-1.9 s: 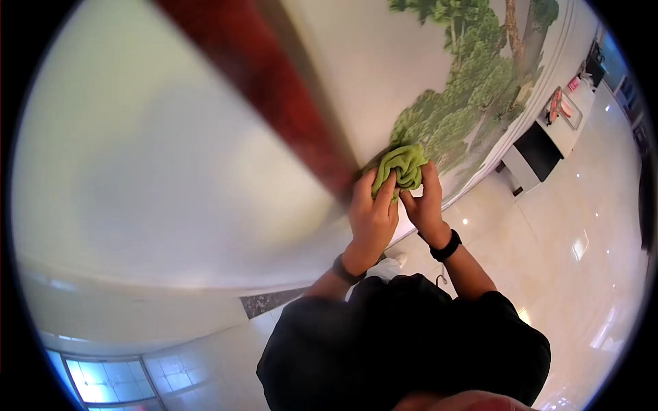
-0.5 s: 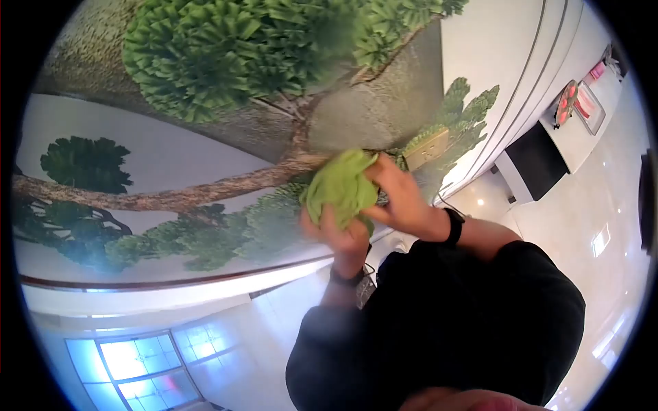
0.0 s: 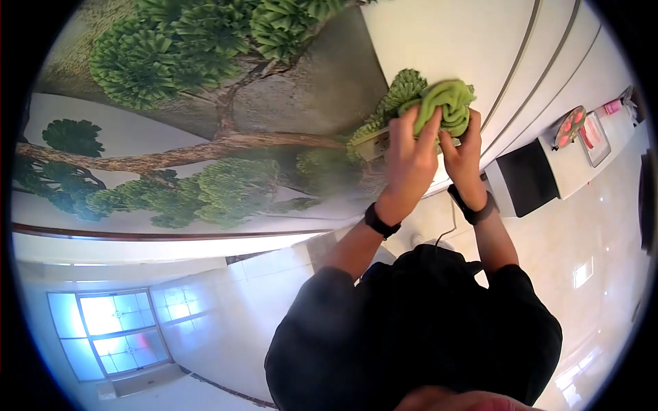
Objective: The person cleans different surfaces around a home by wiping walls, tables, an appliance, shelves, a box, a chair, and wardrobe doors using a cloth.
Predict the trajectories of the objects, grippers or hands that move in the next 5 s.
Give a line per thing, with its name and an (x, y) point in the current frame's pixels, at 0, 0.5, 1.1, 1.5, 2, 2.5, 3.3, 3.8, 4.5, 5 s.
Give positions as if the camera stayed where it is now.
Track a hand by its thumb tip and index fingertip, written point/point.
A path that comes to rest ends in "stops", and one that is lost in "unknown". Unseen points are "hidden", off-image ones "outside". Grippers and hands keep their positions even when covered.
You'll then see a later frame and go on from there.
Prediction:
green cloth: (442, 108) (457, 99) (420, 156) (307, 176) (348, 178) (278, 207) (282, 199) (236, 205) (321, 152) (509, 107)
left hand: (427, 144)/(438, 110) (446, 133)/(454, 103) (408, 178)/(413, 162) (302, 201)/(294, 185) (341, 201)/(339, 187) (278, 223)/(270, 211) (281, 219)/(279, 207) (238, 218)/(225, 211) (318, 175)/(303, 159) (504, 124)/(511, 107)
right hand: (438, 127)/(453, 106) (452, 117)/(467, 99) (417, 170)/(426, 155) (321, 195)/(324, 171) (355, 193)/(357, 171) (291, 217)/(283, 200) (289, 213)/(279, 198) (249, 215)/(237, 201) (334, 172)/(335, 145) (505, 122)/(511, 106)

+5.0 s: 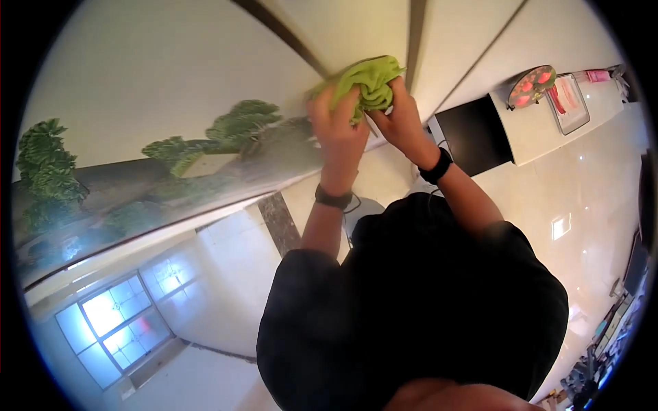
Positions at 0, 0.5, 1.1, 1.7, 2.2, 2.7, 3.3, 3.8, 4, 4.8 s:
green cloth: (367, 84) (421, 160) (464, 184) (475, 157) (488, 140) (476, 159) (486, 128) (460, 140) (458, 118) (471, 159)
left hand: (356, 109)/(357, 88) (422, 172)/(409, 158) (461, 189)/(460, 181) (470, 169)/(466, 161) (482, 147)/(481, 140) (469, 168)/(465, 160) (478, 131)/(477, 127) (452, 146)/(449, 140) (452, 123)/(448, 118) (464, 164)/(462, 158)
right hand: (364, 104)/(376, 79) (424, 190)/(426, 170) (466, 194)/(465, 184) (476, 167)/(475, 156) (488, 150)/(490, 139) (478, 169)/(475, 156) (484, 138)/(488, 127) (464, 148)/(461, 136) (461, 125)/(458, 115) (473, 168)/(474, 155)

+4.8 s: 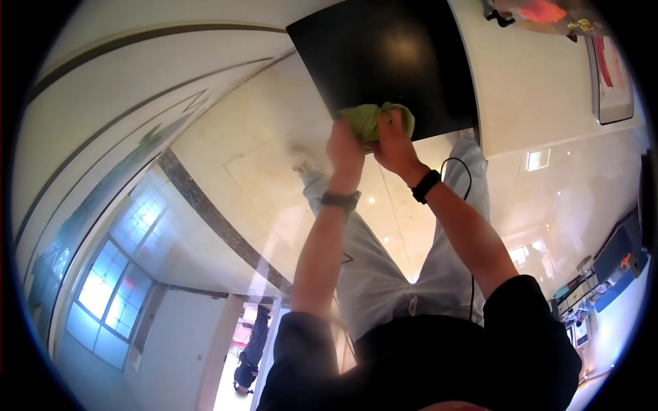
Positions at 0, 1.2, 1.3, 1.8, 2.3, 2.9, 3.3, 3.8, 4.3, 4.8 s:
green cloth: (372, 121) (509, 109) (527, 90) (576, 122) (514, 102) (543, 125) (513, 141) (579, 66) (557, 181) hidden
left hand: (353, 132)/(351, 119) (490, 122)/(491, 101) (518, 104)/(518, 83) (567, 134)/(568, 116) (512, 116)/(505, 97) (533, 143)/(527, 126) (515, 157)/(502, 134) (574, 78)/(571, 69) (550, 186)/(547, 171) unknown
right hand: (376, 141)/(379, 115) (515, 135)/(526, 112) (528, 119)/(537, 93) (576, 143)/(585, 123) (521, 128)/(525, 95) (551, 150)/(556, 117) (525, 167)/(528, 133) (580, 84)/(585, 62) (556, 207)/(557, 175) unknown

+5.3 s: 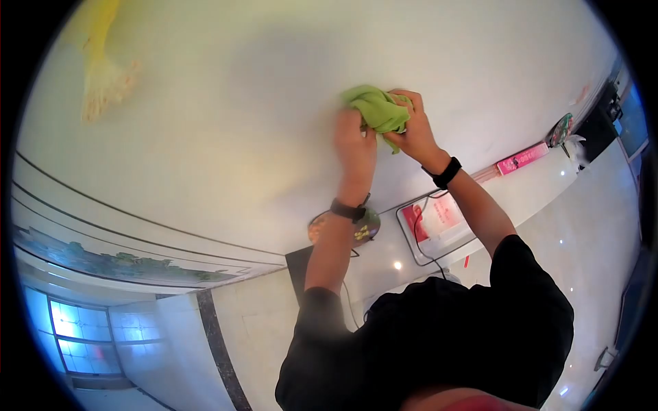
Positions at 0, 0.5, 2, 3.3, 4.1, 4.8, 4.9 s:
green cloth: (377, 110) (484, 118) (491, 109) (504, 189) (508, 187) (499, 210) (495, 202)
left hand: (369, 124)/(364, 111) (477, 125)/(477, 117) (489, 116)/(484, 105) (505, 194)/(500, 190) (506, 194)/(502, 190) (496, 218)/(491, 214) (492, 210)/(487, 207)
right hand: (383, 127)/(386, 96) (479, 129)/(488, 111) (498, 114)/(495, 101) (512, 194)/(509, 185) (510, 195)/(511, 184) (501, 217)/(501, 206) (496, 209)/(496, 197)

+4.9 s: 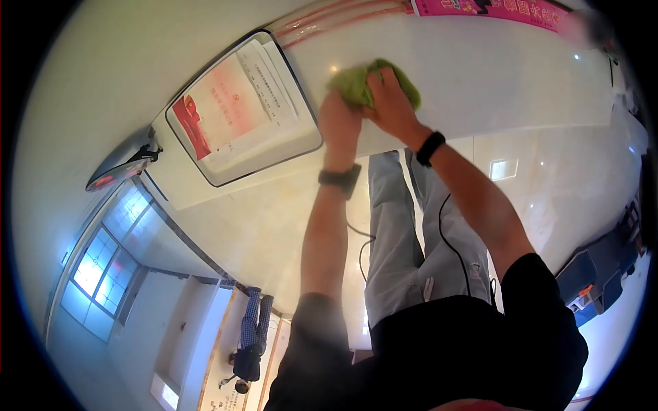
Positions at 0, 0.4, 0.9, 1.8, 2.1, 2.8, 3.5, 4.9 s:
green cloth: (368, 86) (369, 78) (376, 134) (520, 61) (524, 106) (475, 44) (549, 98) hidden
left hand: (354, 104)/(343, 92) (354, 98)/(342, 83) (365, 153)/(358, 141) (508, 73)/(499, 60) (510, 120)/(506, 105) (468, 58)/(449, 50) (541, 112)/(535, 98) unknown
right hand: (364, 105)/(368, 77) (363, 101)/(367, 71) (377, 158)/(374, 133) (521, 81)/(530, 58) (521, 128)/(527, 104) (473, 62)/(476, 37) (545, 114)/(555, 94) unknown

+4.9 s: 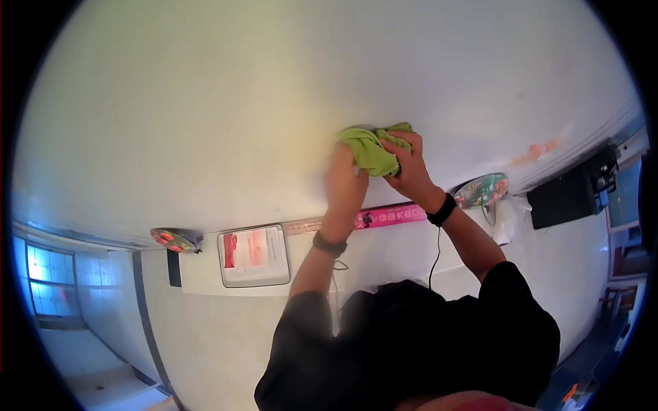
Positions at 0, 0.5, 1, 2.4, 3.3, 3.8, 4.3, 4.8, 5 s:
green cloth: (374, 149) (466, 119) (361, 165) (520, 150) (528, 151) (533, 133) (486, 183) (453, 256) (436, 262)
left hand: (366, 161)/(360, 143) (446, 129)/(446, 115) (352, 176)/(345, 162) (513, 156)/(516, 146) (522, 156)/(525, 147) (523, 140)/(529, 131) (480, 191)/(478, 184) (451, 265)/(446, 259) (430, 270)/(425, 266)
right hand: (382, 167)/(379, 140) (444, 128)/(475, 107) (362, 176)/(362, 158) (516, 158)/(526, 145) (522, 161)/(533, 145) (532, 141)/(546, 129) (490, 195)/(492, 179) (458, 264)/(459, 252) (435, 270)/(435, 257)

